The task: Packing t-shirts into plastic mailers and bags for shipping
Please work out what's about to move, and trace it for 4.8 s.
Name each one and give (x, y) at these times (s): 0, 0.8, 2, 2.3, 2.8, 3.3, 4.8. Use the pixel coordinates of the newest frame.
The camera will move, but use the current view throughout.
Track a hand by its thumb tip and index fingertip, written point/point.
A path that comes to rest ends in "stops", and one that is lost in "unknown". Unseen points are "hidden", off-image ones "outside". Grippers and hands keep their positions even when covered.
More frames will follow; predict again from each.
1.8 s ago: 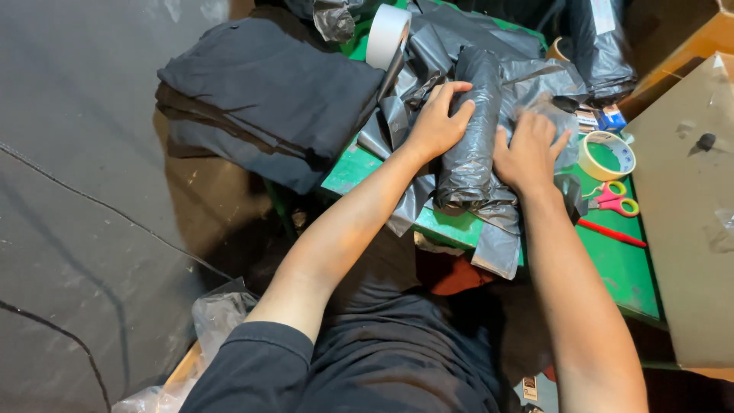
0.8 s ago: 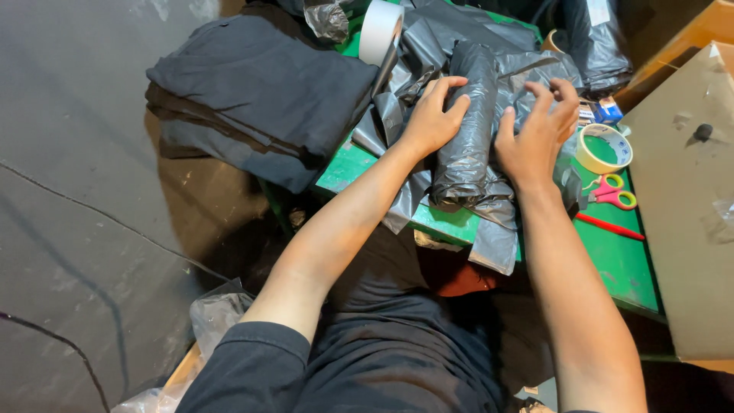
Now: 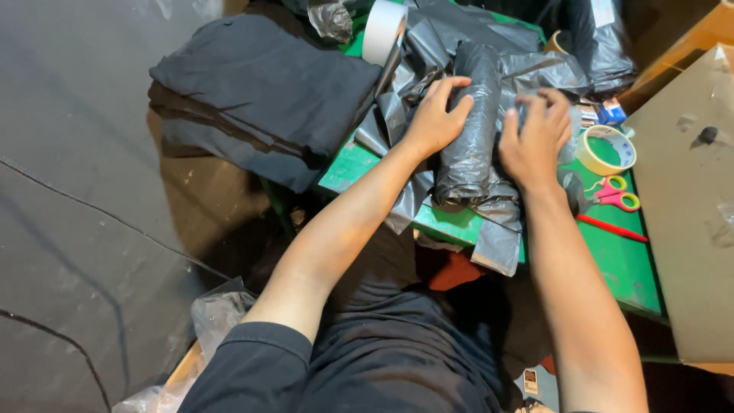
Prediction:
black plastic wrapping bag: (469, 126) (471, 126) (472, 125) (469, 125) (471, 125) (468, 126) (551, 95)
left hand: (467, 97)/(469, 81) (474, 94)/(465, 62) (471, 98)/(474, 74) (463, 99)/(469, 72) (480, 102)/(475, 74) (465, 102)/(470, 74) (594, 132)/(611, 104)
right hand: (513, 113)/(521, 102) (507, 105)/(520, 74) (501, 127)/(512, 112) (500, 124)/(508, 105) (498, 110)/(495, 108) (502, 115)/(496, 104) (586, 104)/(601, 92)

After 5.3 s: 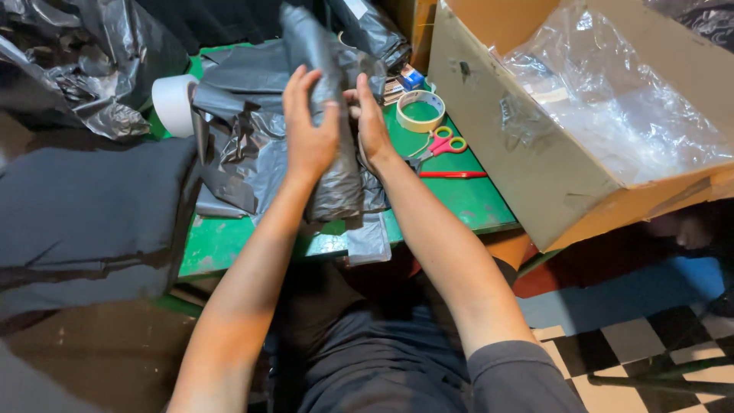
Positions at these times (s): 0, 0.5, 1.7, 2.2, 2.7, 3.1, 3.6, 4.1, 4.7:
black plastic wrapping bag: (326, 120) (312, 154) (301, 105) (273, 86) (265, 100) (264, 107) (291, 77) (295, 77) (276, 61)
left hand: (327, 105)/(316, 77) (290, 123)/(279, 106) (290, 55)/(271, 49) (262, 31)/(262, 41) (280, 27)/(269, 13) (278, 38)/(275, 31) (267, 4)/(267, 2) (306, 37)/(280, 12) (260, 37)/(262, 39)
right hand: (361, 80)/(337, 96) (323, 105)/(323, 116) (314, 44)/(315, 46) (283, 37)/(283, 45) (273, 50)/(278, 56) (280, 55)/(285, 63) outside/(296, 13) (285, 16)/(300, 28) outside/(295, 1)

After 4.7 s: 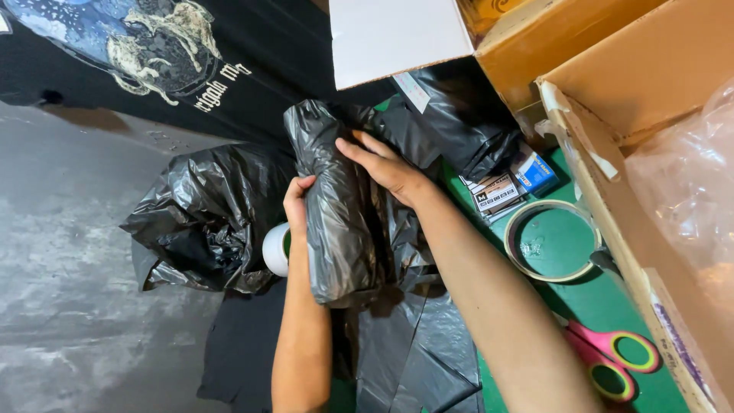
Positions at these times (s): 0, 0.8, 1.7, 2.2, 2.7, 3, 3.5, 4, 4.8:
black plastic wrapping bag: (333, 206) (313, 234) (297, 208) (297, 216) (300, 223) (303, 222) (331, 205) (346, 201) (351, 191)
left hand: (320, 173)/(326, 166) (266, 198)/(265, 181) (233, 182)/(211, 166) (261, 172)/(242, 164) (235, 184)/(252, 177) (255, 183)/(242, 171) (312, 170)/(332, 175) (336, 184)/(319, 182) (327, 186)/(323, 176)
right hand: (322, 139)/(337, 125) (254, 171)/(284, 186) (250, 186)/(253, 138) (269, 168)/(270, 154) (260, 197)/(259, 142) (267, 191)/(266, 141) (305, 150)/(288, 119) (336, 188)/(346, 165) (363, 175)/(364, 164)

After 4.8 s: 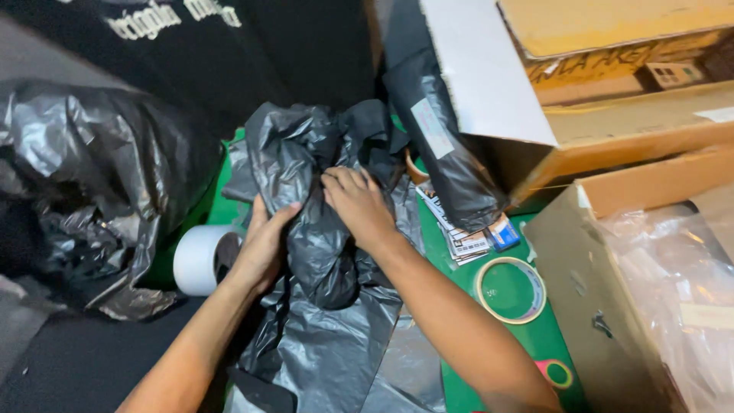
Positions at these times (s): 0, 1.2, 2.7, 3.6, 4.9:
black plastic wrapping bag: (310, 206) (315, 258) (314, 272) (350, 280) (334, 294)
left hand: (299, 199)/(278, 181) (299, 233)/(291, 190) (284, 229)/(279, 226) (292, 215)/(300, 202) (296, 219)/(322, 223)
right hand: (323, 191)/(322, 178) (353, 226)/(349, 189) (380, 219)/(370, 222) (391, 311)/(389, 279) (377, 250)/(372, 237)

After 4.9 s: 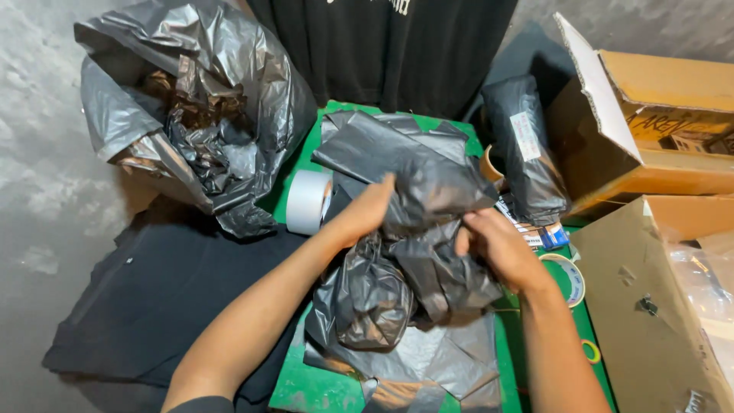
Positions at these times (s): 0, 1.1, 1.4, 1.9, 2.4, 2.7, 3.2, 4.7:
black plastic wrapping bag: (413, 252) (398, 242) (394, 235) (378, 261) (380, 260) (377, 248) (364, 244) (364, 244)
black printed t-shirt in clear plastic sleeve: hidden (537, 208) (594, 166) (409, 179) (416, 175) (455, 142) (441, 181) (428, 165)
left hand: (404, 178)/(410, 192) (376, 198)/(362, 156) (371, 188)/(376, 150) (381, 201)/(379, 176) (387, 200)/(378, 174) (383, 189)/(368, 157) (436, 190)/(434, 196) (444, 199)/(401, 158)
right hand: (464, 219)/(453, 211) (623, 185)/(617, 205) (709, 231)/(716, 219) (439, 179)/(452, 164) (414, 186)/(426, 174) (482, 179)/(462, 157) (478, 214)/(437, 203) (461, 181)/(462, 182)

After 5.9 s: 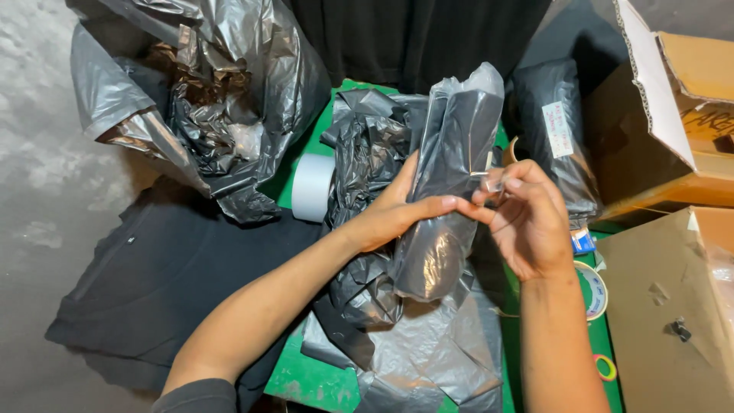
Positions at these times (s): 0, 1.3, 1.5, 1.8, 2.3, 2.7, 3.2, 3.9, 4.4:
black printed t-shirt in clear plastic sleeve: (450, 181) (427, 176) (432, 179) (429, 181) (446, 179) (444, 177) (426, 176) (415, 171) (410, 176)
left hand: (461, 202)/(441, 143) (426, 179)/(427, 149) (431, 183)/(433, 152) (428, 182)/(430, 149) (457, 186)/(428, 136) (418, 158)/(409, 128) (395, 140)/(389, 108) (363, 122)/(365, 114) (354, 137)/(364, 125)
right hand: (513, 181)/(506, 183) (558, 340)/(547, 313) (579, 319)/(570, 294) (512, 324)/(511, 298) (462, 225)/(494, 187) (476, 174)/(467, 166) (465, 182)/(468, 156) (481, 177)/(477, 161) (478, 180)/(476, 156)

